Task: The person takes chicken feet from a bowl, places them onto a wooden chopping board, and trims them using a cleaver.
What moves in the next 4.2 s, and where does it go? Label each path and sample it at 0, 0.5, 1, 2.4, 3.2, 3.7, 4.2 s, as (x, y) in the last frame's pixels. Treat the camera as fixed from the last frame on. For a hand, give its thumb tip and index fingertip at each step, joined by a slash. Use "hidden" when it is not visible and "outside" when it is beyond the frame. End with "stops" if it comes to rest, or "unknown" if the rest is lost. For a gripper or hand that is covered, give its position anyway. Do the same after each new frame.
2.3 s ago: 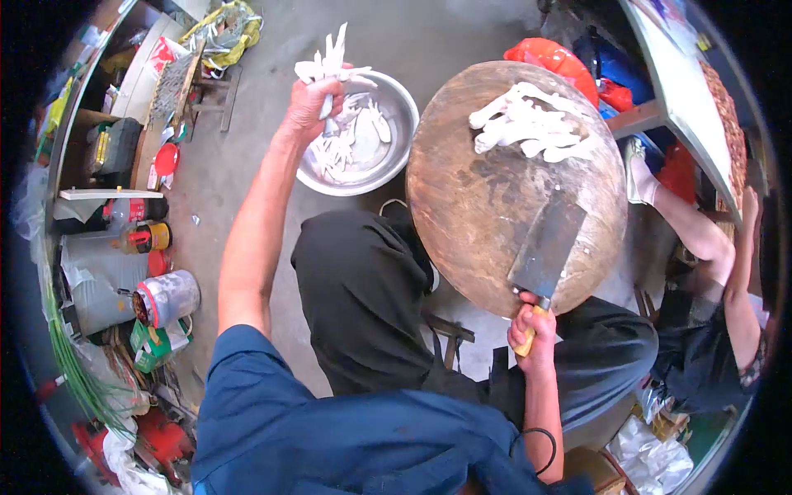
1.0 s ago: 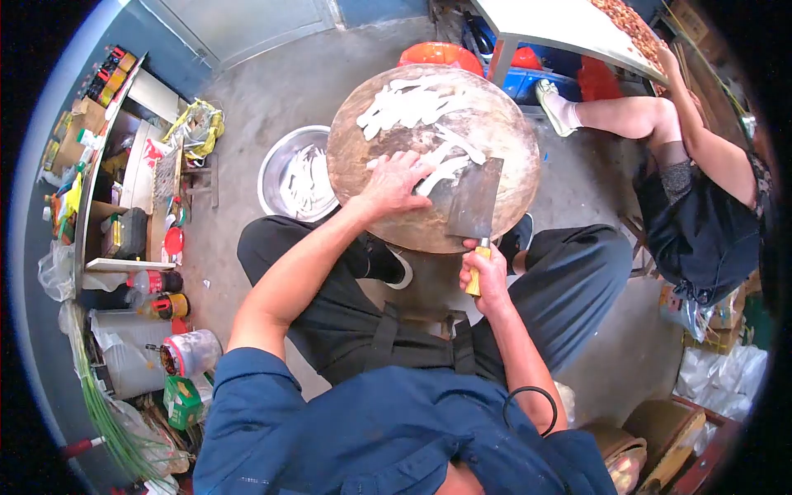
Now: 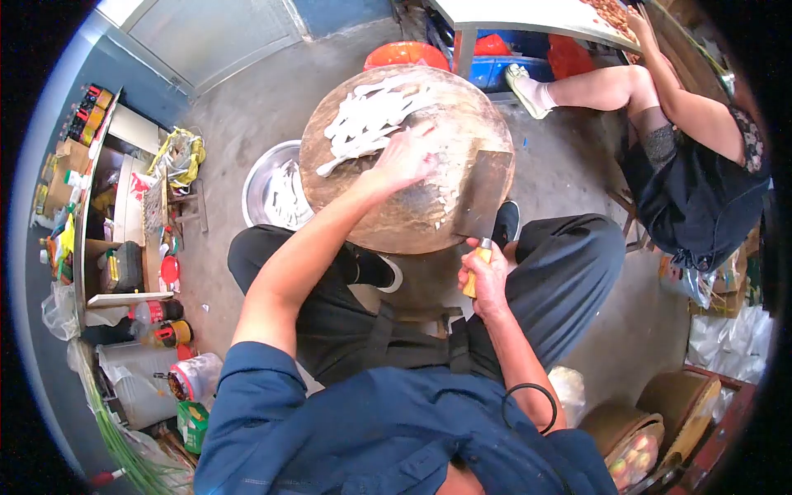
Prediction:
cleaver with yellow handle: (481, 203) (466, 199) (459, 197) (428, 174) (425, 168) (435, 168) (422, 170)
white chicken foot: hidden (413, 212) (393, 212) (396, 216) (404, 212) (408, 211) (412, 209)
left hand: (429, 154)/(434, 147) (395, 209)/(394, 200) (378, 213)/(372, 211) (385, 215)/(382, 213) (396, 211)/(391, 208) (397, 209)/(401, 207) (403, 200)/(401, 198)
right hand: (466, 256)/(468, 242) (454, 259)/(456, 243) (448, 260)/(452, 243) (434, 234)/(437, 222) (429, 229)/(433, 218) (443, 226)/(446, 214) (431, 230)/(434, 216)

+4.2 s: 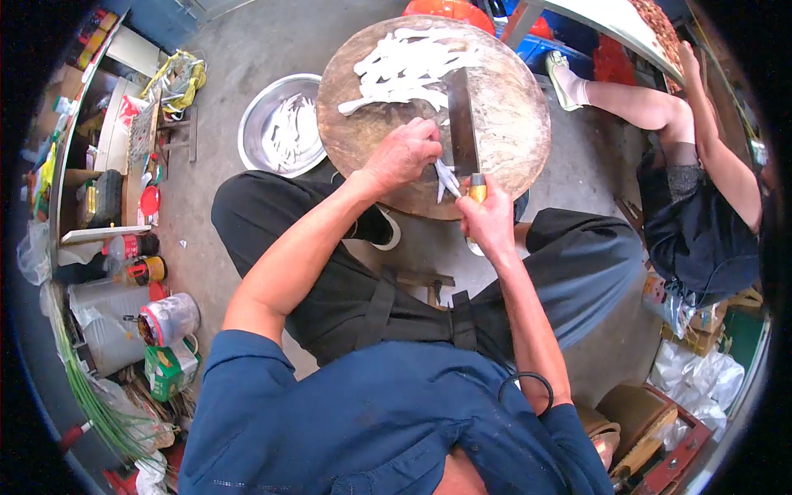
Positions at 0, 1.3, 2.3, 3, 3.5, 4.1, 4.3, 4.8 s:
cleaver with yellow handle: (464, 132) (494, 137) (460, 132) (488, 146) (472, 172) (476, 176) (479, 172) (464, 137)
white chicken foot: (442, 171) (434, 159) (432, 172) (394, 50) hidden hidden hidden hidden
white chicken foot: (428, 95) (428, 95) (428, 95) (428, 95) (438, 101) (426, 117) (418, 146) (416, 184)
left hand: (434, 158)/(432, 156) (424, 160)/(421, 155) (420, 171)/(420, 164) (398, 53)/(397, 46) (411, 107)/(411, 101) (405, 118)/(407, 110) (408, 149)/(402, 147) (404, 185)/(395, 182)
right hand: (461, 198)/(466, 184) (478, 199)/(485, 189) (461, 196)/(466, 185) (476, 211)/(482, 201) (468, 238)/(473, 225) (466, 239)/(471, 228) (466, 237)/(472, 226) (460, 211)/(465, 196)

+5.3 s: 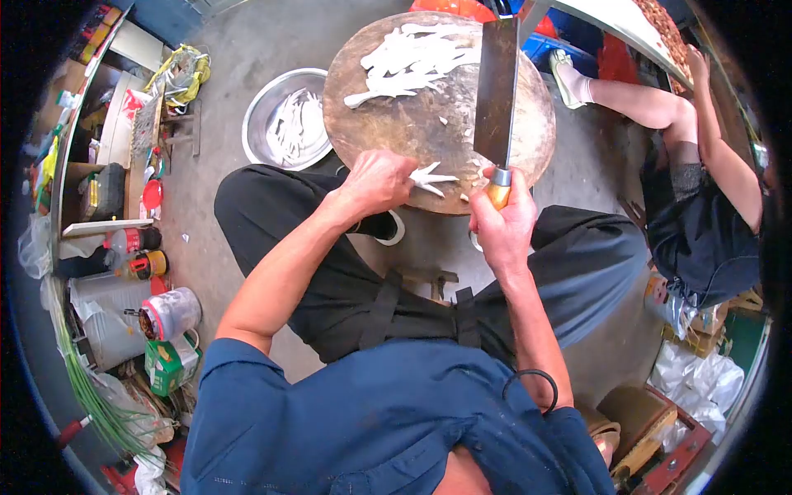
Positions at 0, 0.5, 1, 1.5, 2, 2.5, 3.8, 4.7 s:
cleaver with yellow handle: (496, 105) (477, 133) (456, 147) (464, 128) (452, 133) (444, 127) (463, 86) (488, 125)
white chicken foot: (421, 177) (417, 176) (421, 175) (417, 176) (418, 162) (419, 162) (432, 160) (423, 143)
left hand: (410, 180)/(400, 178) (402, 178)/(397, 174) (407, 175)/(397, 170) (403, 178)/(400, 170) (405, 158)/(403, 153) (407, 157)/(405, 151) (419, 151)/(415, 144) (414, 151)/(408, 147)
right hand: (476, 190)/(484, 177) (473, 202)/(478, 189) (457, 214)/(462, 202) (463, 186)/(465, 177) (455, 197)/(460, 183) (445, 191)/(454, 185) (460, 165)/(466, 155) (480, 187)/(483, 177)

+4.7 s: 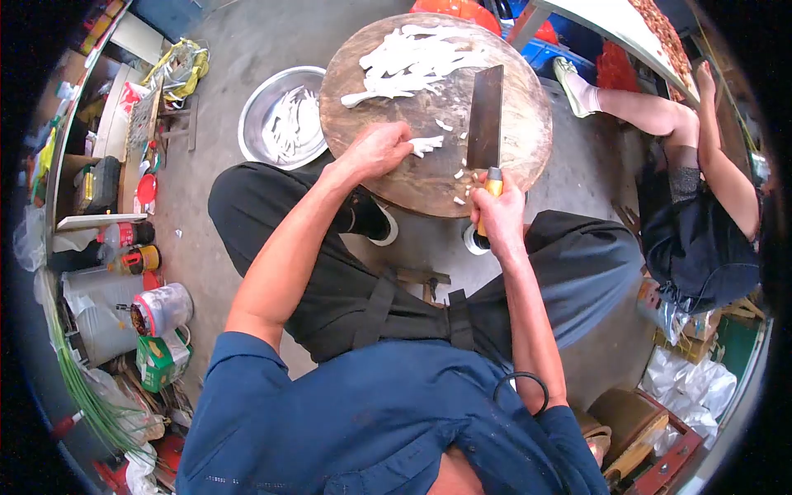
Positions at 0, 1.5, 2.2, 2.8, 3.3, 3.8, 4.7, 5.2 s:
cleaver with yellow handle: (485, 129) (475, 100) (469, 139) (478, 147) (490, 150) (486, 143) (476, 99) (461, 127)
white chicken foot: (420, 145) (418, 166) (366, 53) hidden hidden hidden hidden hidden
white chicken foot: hidden hidden (406, 83) (397, 87) (422, 153) (426, 156) (414, 159) (410, 158)
left hand: (410, 152)/(404, 148) (406, 165)/(401, 159) (361, 51)/(361, 45) (389, 92)/(380, 80) (399, 159)/(396, 150) (410, 161)/(406, 163) (403, 153)/(390, 154) (395, 155)/(384, 154)
right hand: (475, 190)/(478, 180) (470, 172)/(476, 161) (461, 206)/(466, 196) (470, 204)/(474, 195) (476, 208)/(479, 198) (468, 206)/(475, 198) (464, 174)/(471, 160) (462, 185)/(467, 175)

